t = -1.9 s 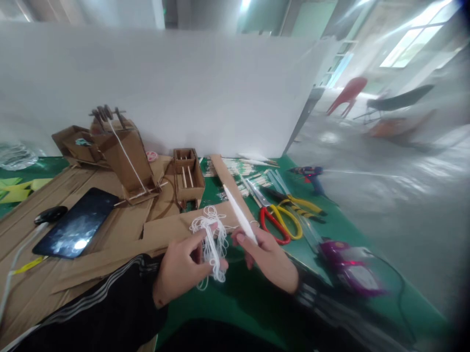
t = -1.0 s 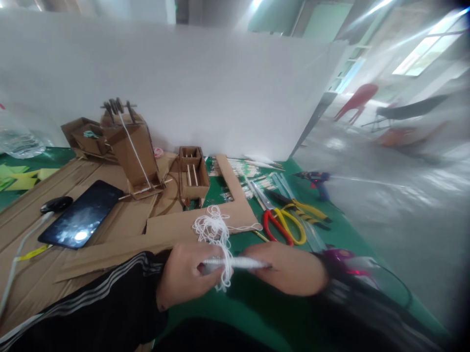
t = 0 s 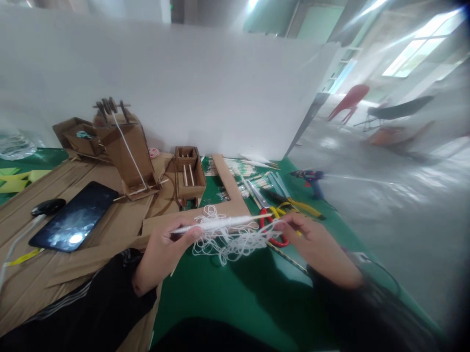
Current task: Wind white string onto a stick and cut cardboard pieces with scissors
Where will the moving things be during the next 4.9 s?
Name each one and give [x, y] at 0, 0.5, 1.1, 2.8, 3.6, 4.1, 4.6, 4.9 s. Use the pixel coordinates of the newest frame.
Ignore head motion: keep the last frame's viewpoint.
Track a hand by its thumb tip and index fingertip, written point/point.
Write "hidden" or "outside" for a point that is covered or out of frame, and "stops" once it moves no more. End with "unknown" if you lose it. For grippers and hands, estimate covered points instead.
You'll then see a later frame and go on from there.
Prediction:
stick wrapped in white string: [219, 223] [215, 231] [193, 228] [196, 230] [203, 231] stops
tangled white string: [229, 241] [232, 248] [226, 247] [226, 247] [221, 252] [218, 255] stops
left hand: [199, 228]/[199, 231] [200, 229]/[197, 226] [208, 242]/[206, 212] [202, 236]/[204, 227] unknown
right hand: [275, 223]/[277, 233] [262, 229]/[253, 227] [237, 238]/[229, 237] [242, 242]/[237, 247] [249, 235]/[247, 244] [246, 238]/[244, 237] [248, 237]/[245, 247] [248, 238]/[246, 246]

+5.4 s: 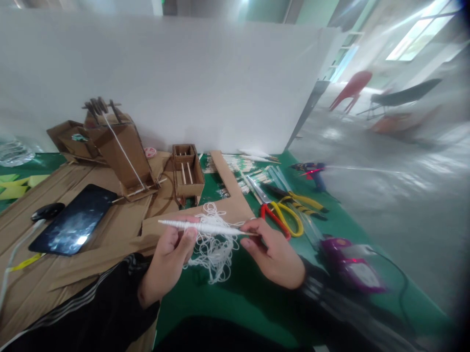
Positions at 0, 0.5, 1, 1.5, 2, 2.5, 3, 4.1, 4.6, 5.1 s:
tangled white string: [214, 250] [208, 250] [205, 250] [204, 251] [202, 250] [201, 251] [201, 252] [195, 250] stops
left hand: [193, 227]/[196, 222] [192, 228]/[197, 223] [191, 227]/[196, 221] [190, 227]/[195, 221] [190, 225]/[195, 222] [189, 225]/[195, 224] [188, 224]/[196, 221] [182, 227]/[193, 224] [184, 230]/[195, 225] [185, 230]/[194, 224]
right hand: [245, 237]/[244, 237] [248, 233]/[247, 242] [247, 232]/[246, 230] [250, 231]/[248, 239] [250, 234]/[248, 235] [254, 230]/[253, 241] [253, 229]/[251, 222] [200, 264]/[196, 262] [197, 269]/[196, 266] [202, 251]/[201, 263]

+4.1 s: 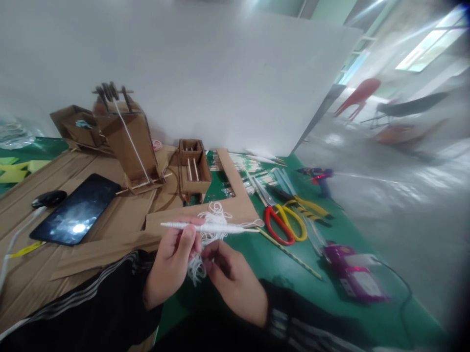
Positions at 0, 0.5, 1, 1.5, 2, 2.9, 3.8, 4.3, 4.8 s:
stick wrapped in white string: [209, 228] [211, 230] [211, 230] [209, 229] [208, 228] [211, 232] [210, 230] [212, 229] [232, 209]
left hand: [192, 225]/[201, 223] [194, 229]/[204, 224] [194, 228]/[203, 222] [193, 229]/[202, 223] [191, 227]/[200, 223] [197, 231]/[206, 228] [193, 227]/[202, 226] [196, 226]/[205, 225] [214, 238]/[219, 227]
right hand: [206, 262]/[202, 260] [203, 267]/[202, 264] [209, 250]/[207, 262] [220, 249]/[218, 259] [216, 246]/[214, 255] [200, 256]/[205, 268] unknown

